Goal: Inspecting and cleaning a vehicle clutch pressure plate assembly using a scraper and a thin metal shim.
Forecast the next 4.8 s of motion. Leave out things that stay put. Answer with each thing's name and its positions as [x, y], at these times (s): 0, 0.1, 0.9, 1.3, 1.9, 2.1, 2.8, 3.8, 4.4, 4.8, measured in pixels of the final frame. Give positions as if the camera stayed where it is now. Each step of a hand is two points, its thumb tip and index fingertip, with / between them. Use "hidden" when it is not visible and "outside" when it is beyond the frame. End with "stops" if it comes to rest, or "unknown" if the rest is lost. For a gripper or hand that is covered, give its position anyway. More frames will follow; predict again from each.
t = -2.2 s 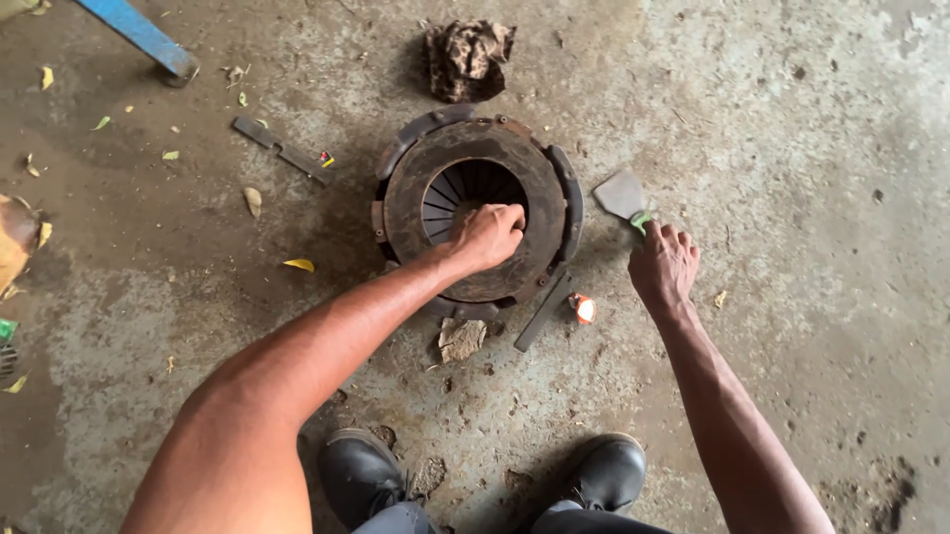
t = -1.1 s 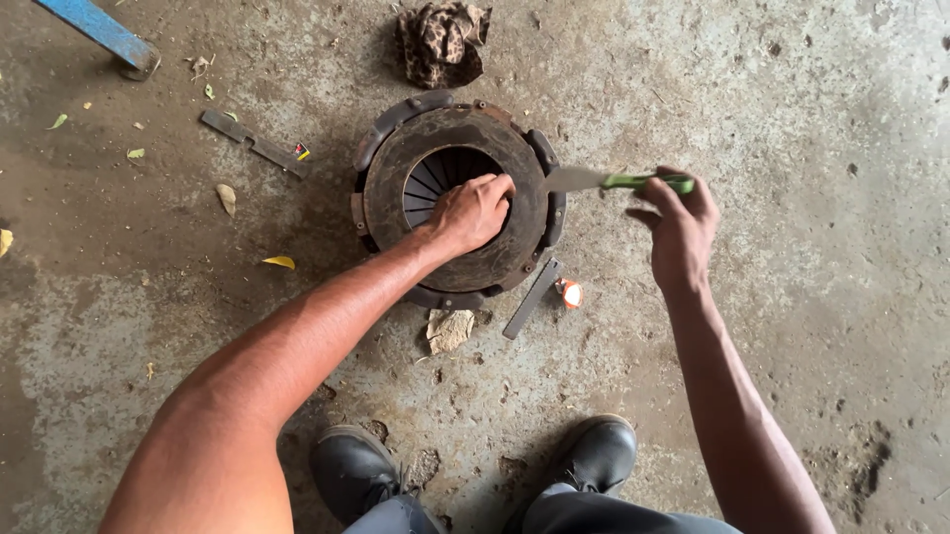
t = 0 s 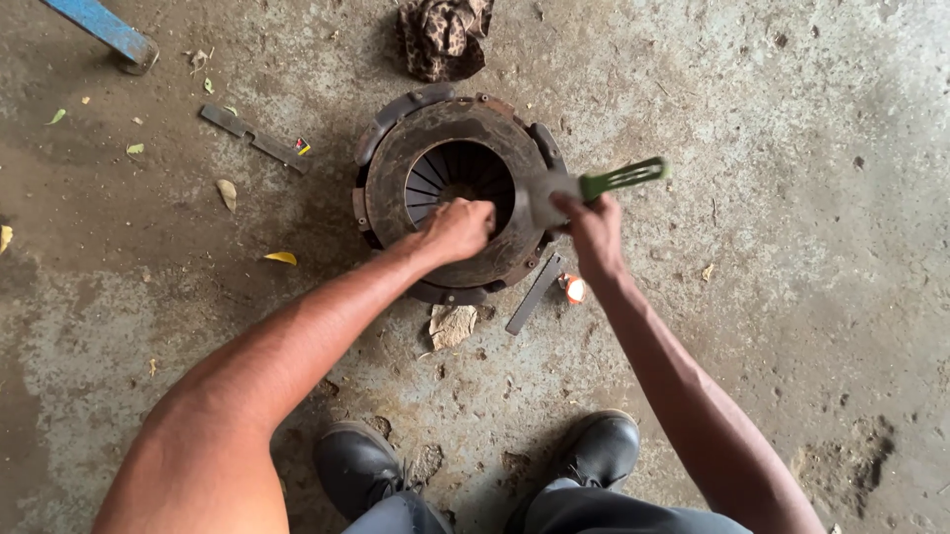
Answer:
green-handled metal scraper: [586, 187] [573, 197] [525, 242] [517, 283] [512, 289] [510, 284] [510, 284] [504, 286] [495, 291] [496, 279]
left hand: [484, 224]/[484, 232] [464, 223]/[473, 228] [435, 210]/[430, 210] [452, 253]/[435, 244] [449, 237]/[466, 240] [451, 238]/[466, 239] [451, 241]/[465, 240] [454, 247]/[463, 241] [448, 240]/[463, 238] [453, 264]/[429, 241]
right hand: [558, 197]/[559, 197] [550, 210]/[548, 211] [511, 250]/[515, 265] [501, 271]/[489, 261] [497, 270]/[493, 261] [497, 264]/[493, 258] [508, 263]/[493, 258] [503, 274]/[501, 264] [494, 278]/[492, 270] [500, 260]/[494, 258]

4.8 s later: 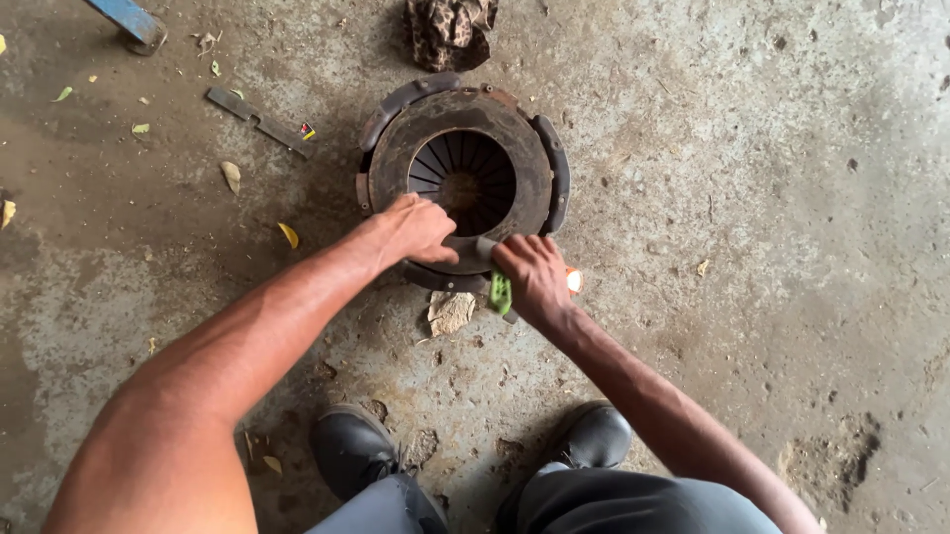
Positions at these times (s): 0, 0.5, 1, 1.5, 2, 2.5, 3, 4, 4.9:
green-handled metal scraper: [497, 277] [560, 230] [558, 215] [552, 205] [544, 224] [545, 221] [530, 240] [532, 223] [541, 226]
round clutch pressure plate assembly: [462, 182] [458, 193] [456, 211] [455, 221] [450, 210] stops
left hand: [453, 262]/[430, 239] [455, 249]/[441, 243] [483, 258]/[475, 254] [470, 217]/[472, 210] [476, 236]/[485, 233] [475, 238]/[485, 238] [468, 230]/[486, 231] [460, 227]/[476, 226] [461, 228]/[478, 226]
right hand: [501, 258]/[495, 256] [543, 241]/[537, 237] [545, 228]/[542, 235] [540, 217]/[534, 214] [534, 229]/[531, 226] [533, 236]/[534, 237] [514, 255]/[515, 249] [519, 233]/[518, 240] [517, 238]/[516, 242]

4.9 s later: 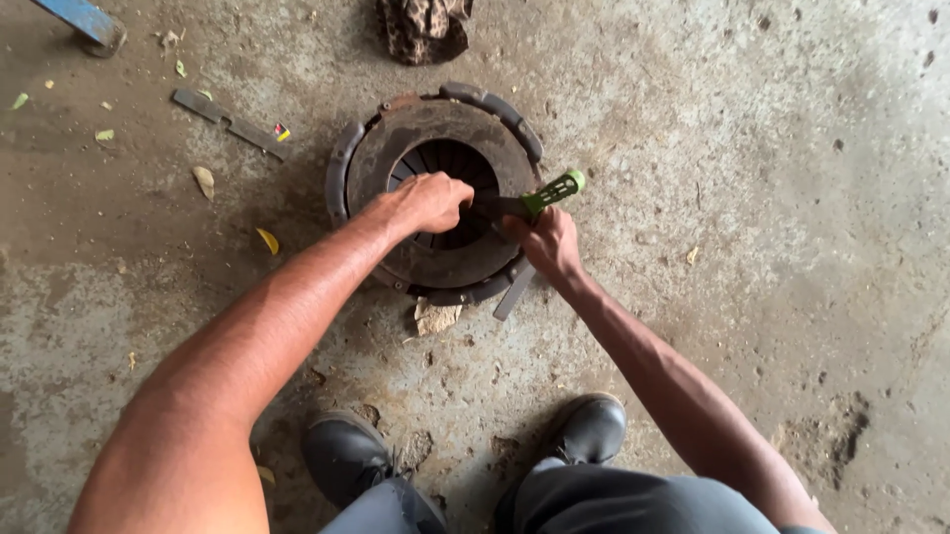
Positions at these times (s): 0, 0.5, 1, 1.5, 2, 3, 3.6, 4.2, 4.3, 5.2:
green-handled metal scraper: [531, 202] [537, 206] [531, 211] [524, 217] [530, 212] [529, 193] [527, 201] [518, 219] [521, 217] [538, 199]
left hand: [448, 206]/[466, 203] [451, 202]/[466, 201] [446, 201]/[464, 199] [449, 199]/[468, 198] [463, 221]/[481, 218] [519, 221]/[495, 225] [520, 227]/[490, 227] [511, 244]/[486, 247] [511, 238]/[486, 247] [488, 211]/[489, 199]
right hand: [506, 215]/[505, 219] [511, 224]/[506, 223] [507, 223]/[503, 225] [505, 232]/[507, 229] [518, 232]/[523, 231] [519, 220]/[527, 219] [519, 215]/[528, 209] [512, 235]/[512, 231] [509, 231]/[514, 229] [518, 221]/[521, 225]

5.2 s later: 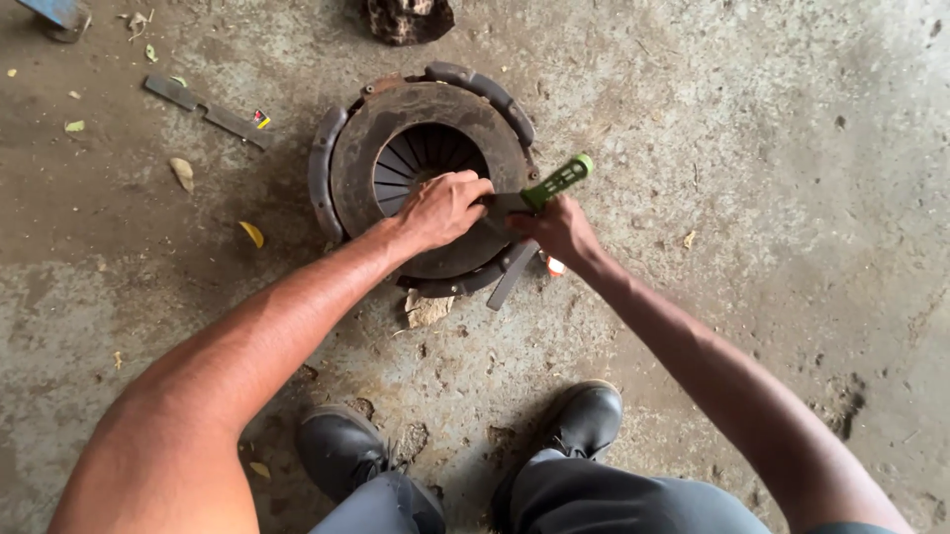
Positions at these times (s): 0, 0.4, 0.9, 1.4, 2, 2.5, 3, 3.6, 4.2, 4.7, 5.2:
green-handled metal scraper: [534, 194] [543, 204] [527, 225] [548, 205] [545, 219] [526, 251] [531, 240] [552, 230] [546, 244] [579, 190] [540, 199]
left hand: [483, 208]/[484, 196] [499, 186]/[494, 194] [477, 177]/[493, 184] [456, 204]/[471, 203] [461, 181]/[476, 174] [461, 181]/[473, 174] [468, 191]/[477, 186] [471, 201]/[479, 198] [478, 203]/[496, 181] [484, 202]/[492, 197] [482, 174]/[473, 175]
right hand: [514, 217]/[517, 221] [519, 227]/[527, 231] [505, 234]/[501, 236] [525, 215]/[523, 211] [524, 231]/[520, 232] [519, 229]/[508, 232] [524, 246]/[523, 222] [548, 215]/[549, 218] [547, 233]/[548, 231] [557, 193]/[564, 201] [527, 189]/[519, 186]

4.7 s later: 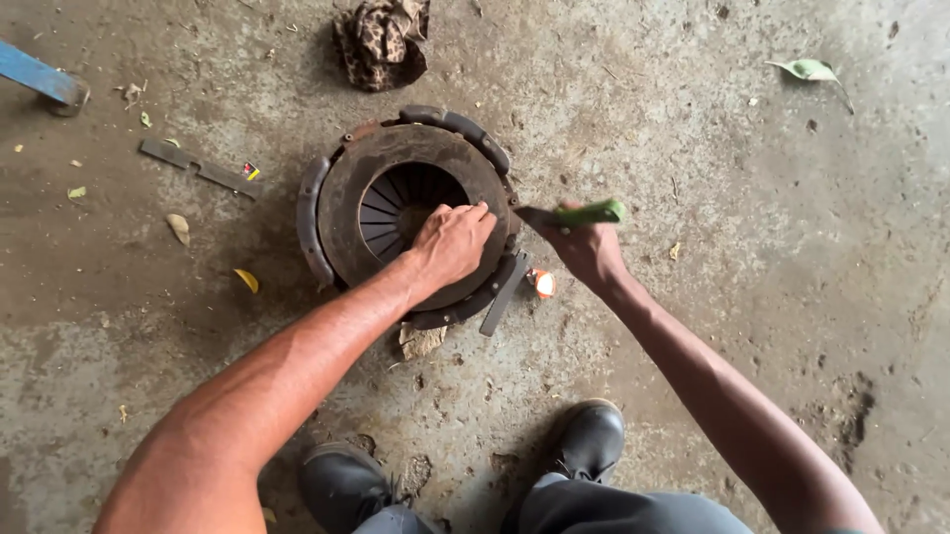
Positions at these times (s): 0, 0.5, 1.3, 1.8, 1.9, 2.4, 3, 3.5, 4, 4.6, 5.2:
green-handled metal scraper: [564, 217] [527, 229] [497, 266] [494, 284] [496, 273] [505, 288] [504, 289] [500, 289] [501, 300] [509, 272] [518, 283]
round clutch pressure plate assembly: [408, 215] [404, 206] [417, 221] [413, 217] [413, 217] [413, 225] [412, 226] [413, 235] stops
left hand: [473, 233]/[481, 228] [470, 206]/[462, 207] [448, 248]/[453, 247] [470, 219]/[457, 228] [473, 214]/[458, 233] [474, 212]/[455, 236] [475, 212]/[459, 229] [476, 254]/[487, 238] [479, 264]/[493, 239] [482, 239]/[492, 209] [483, 266]/[487, 258]
right hand: [543, 221]/[551, 228] [514, 220]/[506, 217] [505, 277]/[494, 245] [500, 275]/[497, 272] [495, 275]/[498, 258] [500, 282]/[502, 272] [500, 283]/[501, 271] [501, 280]/[496, 260] [493, 288]/[493, 258] [504, 263]/[497, 230] [523, 296]/[515, 280]

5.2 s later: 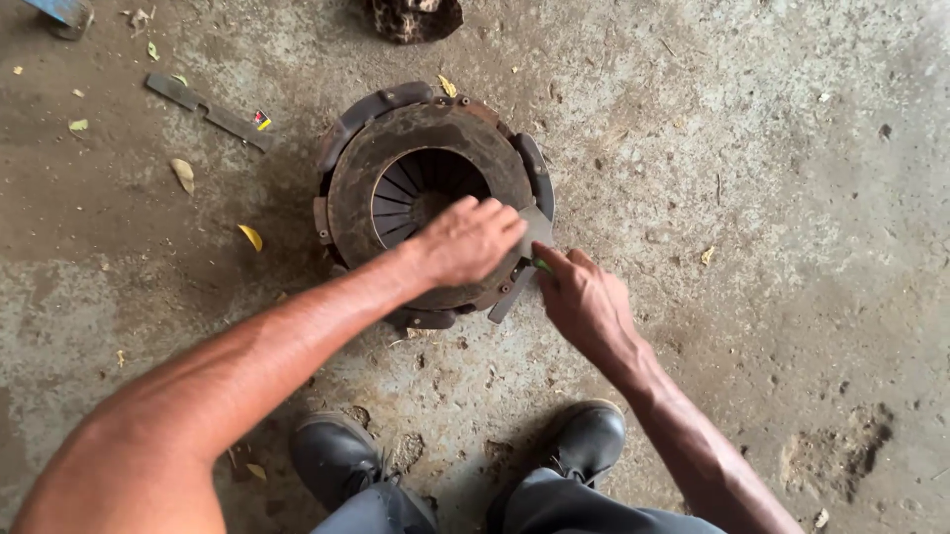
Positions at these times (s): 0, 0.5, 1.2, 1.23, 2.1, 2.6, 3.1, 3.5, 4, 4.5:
green-handled metal scraper: [539, 255] [539, 240] [539, 216] [538, 213] [546, 205] [544, 190] [551, 206] [545, 186] [525, 163] [539, 178]
left hand: [504, 233]/[509, 225] [483, 199]/[474, 214] [442, 94]/[445, 88] [441, 95]/[442, 85] [459, 125]/[453, 100] [460, 119]/[460, 98] [458, 119]/[460, 88] [456, 111]/[462, 92] stops
right hand: [543, 270]/[536, 252] [541, 252]/[536, 238] [539, 226]/[535, 221] [542, 227]/[537, 223] [546, 217]/[539, 207] [544, 204]/[541, 191] [553, 219]/[549, 208] [548, 197]/[542, 192] [527, 180]/[524, 165] [543, 188]/[536, 182]

